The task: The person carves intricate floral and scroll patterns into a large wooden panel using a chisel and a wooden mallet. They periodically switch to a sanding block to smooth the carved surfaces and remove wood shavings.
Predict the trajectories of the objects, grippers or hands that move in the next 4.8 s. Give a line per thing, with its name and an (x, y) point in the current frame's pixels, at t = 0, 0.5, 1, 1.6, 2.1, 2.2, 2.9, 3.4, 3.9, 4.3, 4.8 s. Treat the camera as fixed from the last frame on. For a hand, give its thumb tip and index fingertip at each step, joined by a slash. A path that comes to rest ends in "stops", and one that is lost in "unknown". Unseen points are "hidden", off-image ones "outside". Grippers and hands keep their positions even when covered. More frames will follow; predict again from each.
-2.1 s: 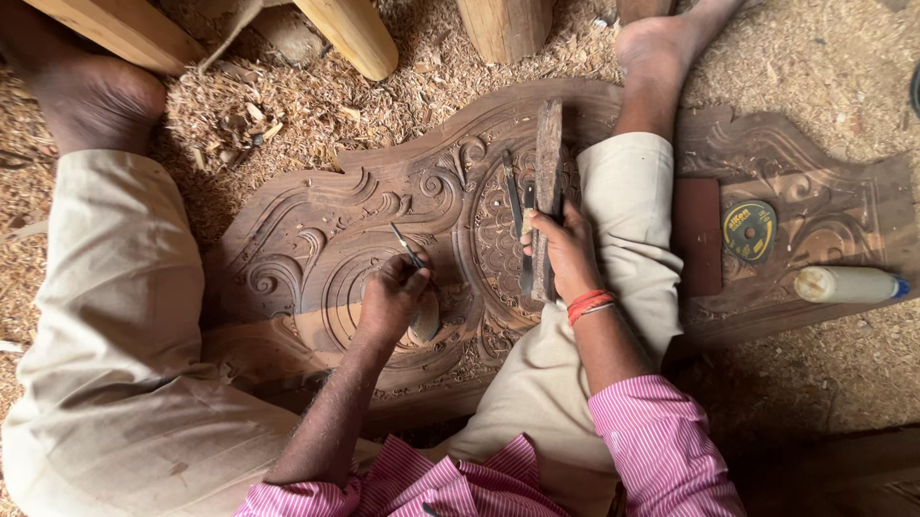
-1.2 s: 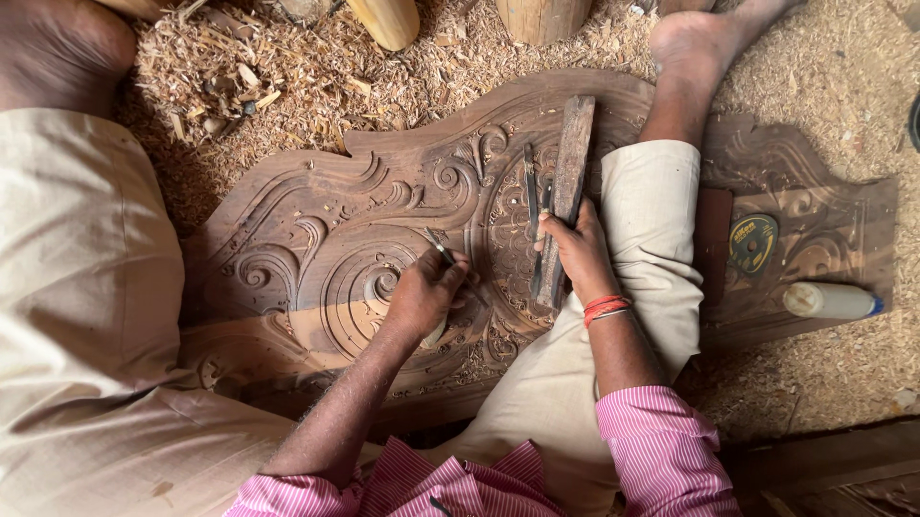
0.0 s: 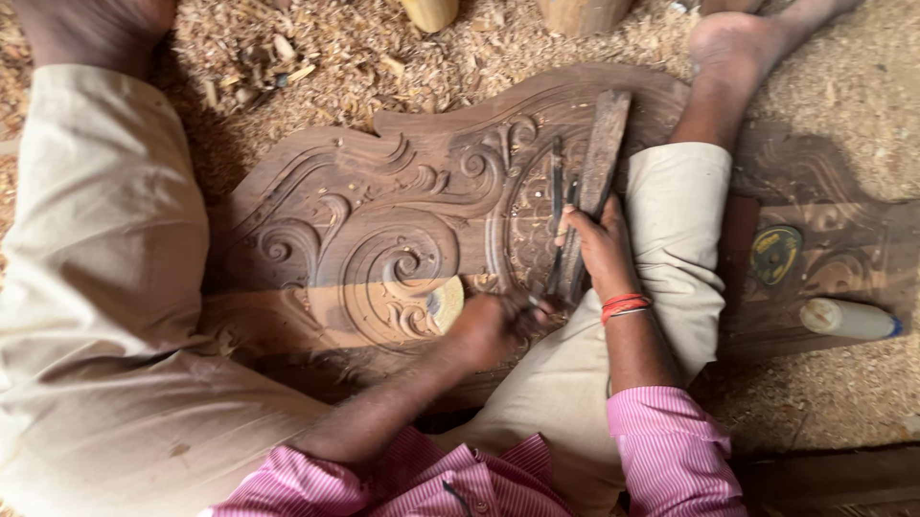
thin metal carving chisel: (529, 306) (548, 338) (531, 312) (531, 326) (531, 336) (531, 339) (531, 315) (526, 300) (527, 311) (518, 300) (518, 301)
left hand: (544, 320)/(548, 313) (551, 353)/(556, 332) (539, 326)/(520, 323) (516, 346)/(512, 333) (528, 349)/(531, 334) (532, 347)/(537, 337) (543, 323)/(532, 310) (540, 318)/(528, 295) (530, 337)/(530, 299) (526, 324)/(516, 312) (521, 333)/(525, 297)

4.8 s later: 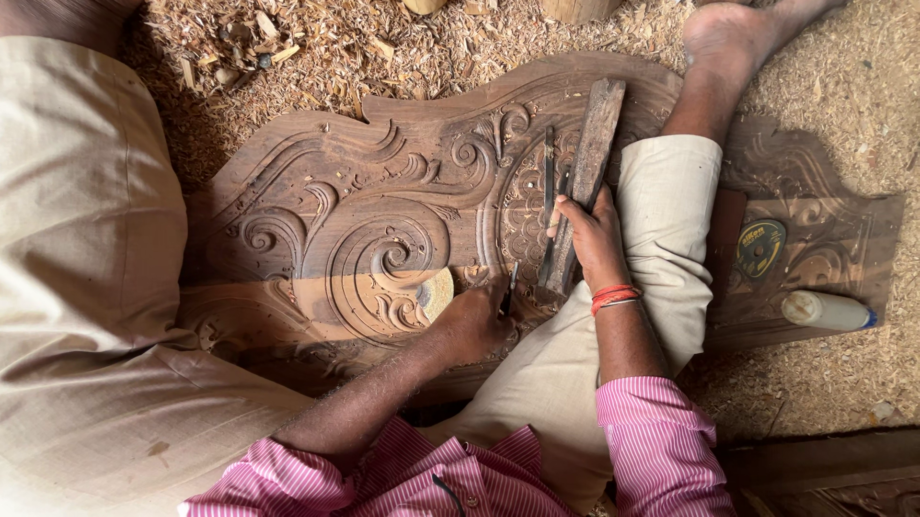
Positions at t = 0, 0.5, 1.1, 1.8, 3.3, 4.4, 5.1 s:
thin metal carving chisel: (509, 292) (516, 290) (518, 293) (509, 285) (404, 162) (524, 221) (525, 215)
long flat wooden mallet: (586, 185) (587, 187) (587, 188) (590, 186) (590, 178) (597, 198) (591, 236)
left hand: (511, 324)/(515, 287) (514, 315)/(515, 289) (518, 316)/(516, 298) (511, 292)/(509, 282) (421, 154)/(415, 153) (521, 202)/(525, 194) (521, 195)/(522, 184)
right hand: (559, 197)/(566, 182) (560, 198)/(567, 182) (560, 200)/(567, 183) (560, 196)/(568, 180) (556, 200)/(569, 180) (576, 211)/(581, 201) (518, 287)/(551, 264)

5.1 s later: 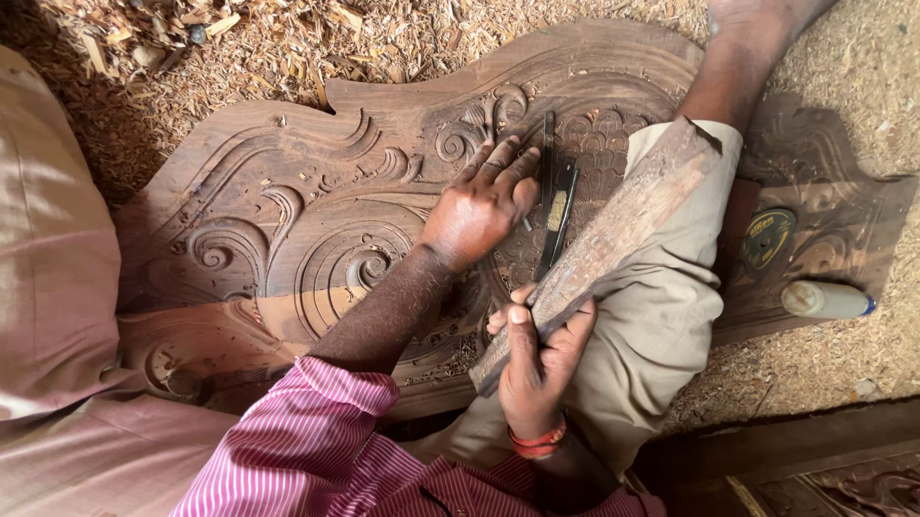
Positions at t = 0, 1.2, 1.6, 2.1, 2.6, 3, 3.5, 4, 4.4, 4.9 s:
thin metal carving chisel: (520, 215) (537, 201) (537, 197) (538, 194) (537, 187) (542, 190) (548, 178) (549, 171) (549, 145) (551, 126)
long flat wooden mallet: (601, 251) (598, 264) (565, 238) (655, 236) (593, 256) (576, 263) (587, 235) (571, 238) (572, 201) (656, 207)
left hand: (516, 192)/(516, 179) (531, 176)/(521, 163) (531, 174)/(526, 162) (523, 174)/(522, 160) (523, 175)/(524, 157) (525, 173)/(525, 157) (523, 156)/(523, 151) (530, 148)/(523, 149) (525, 137)/(524, 135) (522, 124)/(525, 121)
right hand: (518, 310)/(554, 282) (530, 286)/(573, 270) (504, 273)/(550, 254) (566, 260)/(599, 230) (543, 281)/(597, 262) (536, 273)/(512, 255) (550, 271)/(565, 241) (546, 265)/(586, 242) (533, 263)/(583, 238) (586, 266)/(638, 237)

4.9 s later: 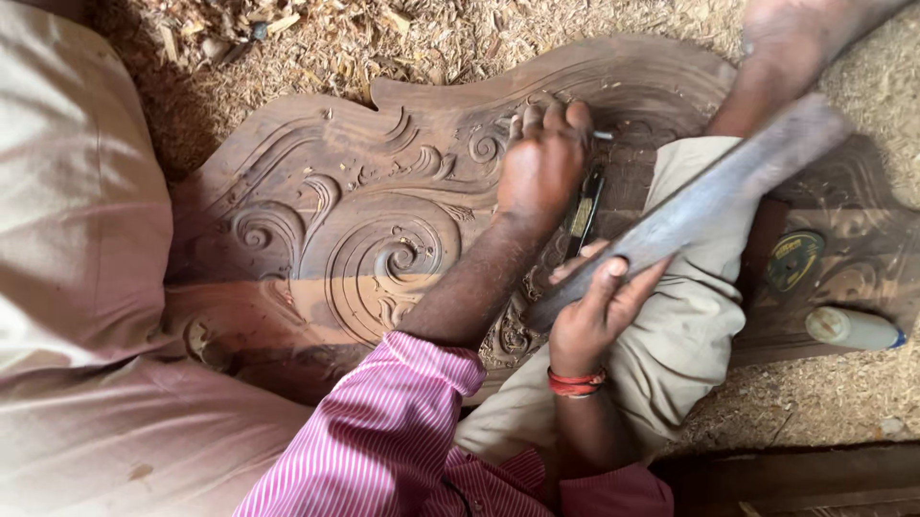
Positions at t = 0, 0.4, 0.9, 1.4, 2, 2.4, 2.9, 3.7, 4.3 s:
thin metal carving chisel: (586, 134) (558, 130) (459, 192) (528, 227) (538, 221) (539, 220) (531, 223) (500, 221) (504, 217)
long flat wooden mallet: (687, 213) (593, 184) (632, 198) (634, 284) (624, 260) (626, 259) (581, 243) (571, 242) (559, 249)
left hand: (559, 131)/(561, 129) (530, 129)/(541, 130) (472, 161)/(484, 156) (521, 208)/(530, 196) (530, 205)/(539, 189) (531, 202)/(541, 184) (524, 210)/(537, 192) (501, 201)/(524, 191) (489, 193)/(512, 184)
right hand: (615, 267)/(669, 243) (554, 256)/(617, 228) (586, 256)/(633, 218) (652, 267)/(698, 243) (630, 225)/(625, 211) (633, 216)/(630, 204) (627, 203)/(614, 183) (613, 217)/(611, 198) (608, 221)/(604, 198)

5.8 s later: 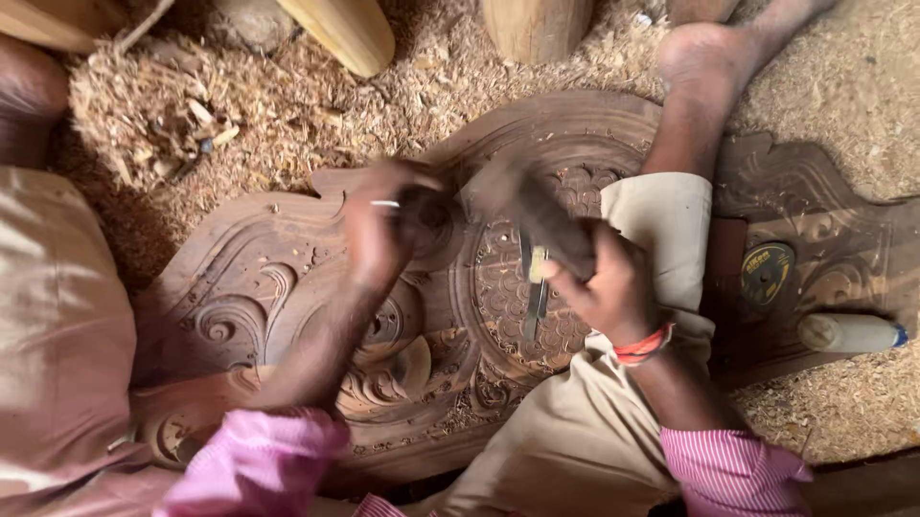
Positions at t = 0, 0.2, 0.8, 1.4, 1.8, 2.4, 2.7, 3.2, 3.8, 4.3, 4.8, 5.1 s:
thin metal carving chisel: (391, 204) (404, 267) (499, 269) (496, 254) (497, 254) (496, 252) (496, 252) (502, 247) (504, 243) (519, 232) (525, 223) (523, 219)
long flat wooden mallet: (553, 230) (649, 212) (568, 253) (572, 249) (570, 245) (567, 260) (568, 263) (561, 253) (534, 255) (585, 282) (542, 266) (540, 263)
left hand: (414, 180)/(423, 179) (407, 233)/(411, 223) (483, 261)/(509, 214) (487, 246)/(504, 198) (486, 246)/(502, 198) (484, 241)/(503, 197) (485, 243)/(503, 196) (485, 241)/(503, 195) (490, 241)/(507, 195) (497, 232)/(514, 186) (502, 218)/(511, 175) (495, 217)/(508, 172)
right hand: (539, 264)/(570, 231) (600, 254)/(583, 246) (544, 273)/(533, 268) (531, 292)/(528, 270) (522, 300)/(523, 274) (507, 321)/(518, 283) (508, 320)/(520, 285) (515, 297)/(517, 275) (496, 300)/(502, 280) (527, 307)/(521, 288) (525, 288)/(507, 294) (526, 291)/(510, 281)

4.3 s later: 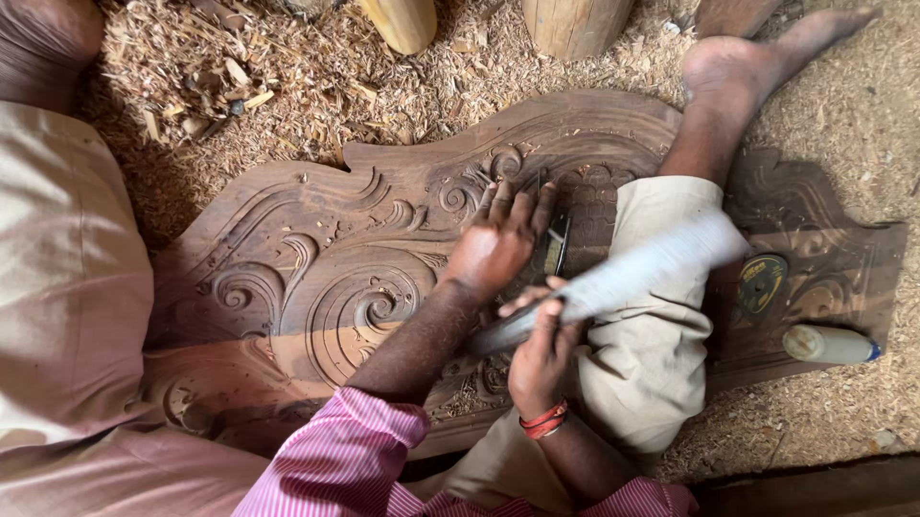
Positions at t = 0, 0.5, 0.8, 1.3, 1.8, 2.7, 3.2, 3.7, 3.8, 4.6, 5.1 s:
thin metal carving chisel: (546, 228) (553, 220) (551, 216) (555, 202) (552, 191) (544, 185) (400, 214) (508, 249) (508, 248) (518, 236) hidden
long flat wooden mallet: (611, 284) (567, 265) (566, 262) (627, 265) (584, 243) (595, 239) (612, 229) (612, 227) (611, 225) (554, 254) (533, 251)
left hand: (523, 226)/(547, 182) (529, 213)/(546, 171) (522, 211)/(542, 167) (524, 204)/(539, 156) (516, 196)/(532, 148) (502, 187)/(526, 137) (417, 186)/(422, 174) (499, 239)/(519, 207) (499, 238)/(519, 206) (496, 228)/(509, 199) (484, 231)/(504, 208)
right hand: (552, 305)/(544, 285) (550, 285)/(528, 289) (552, 289)/(533, 277) (575, 286)/(554, 269) (558, 282)/(541, 270) (547, 284)/(537, 267) (592, 256)/(568, 247) (586, 260)/(568, 248) (584, 262)/(566, 248) (518, 294)/(536, 272) (505, 290)/(535, 281)

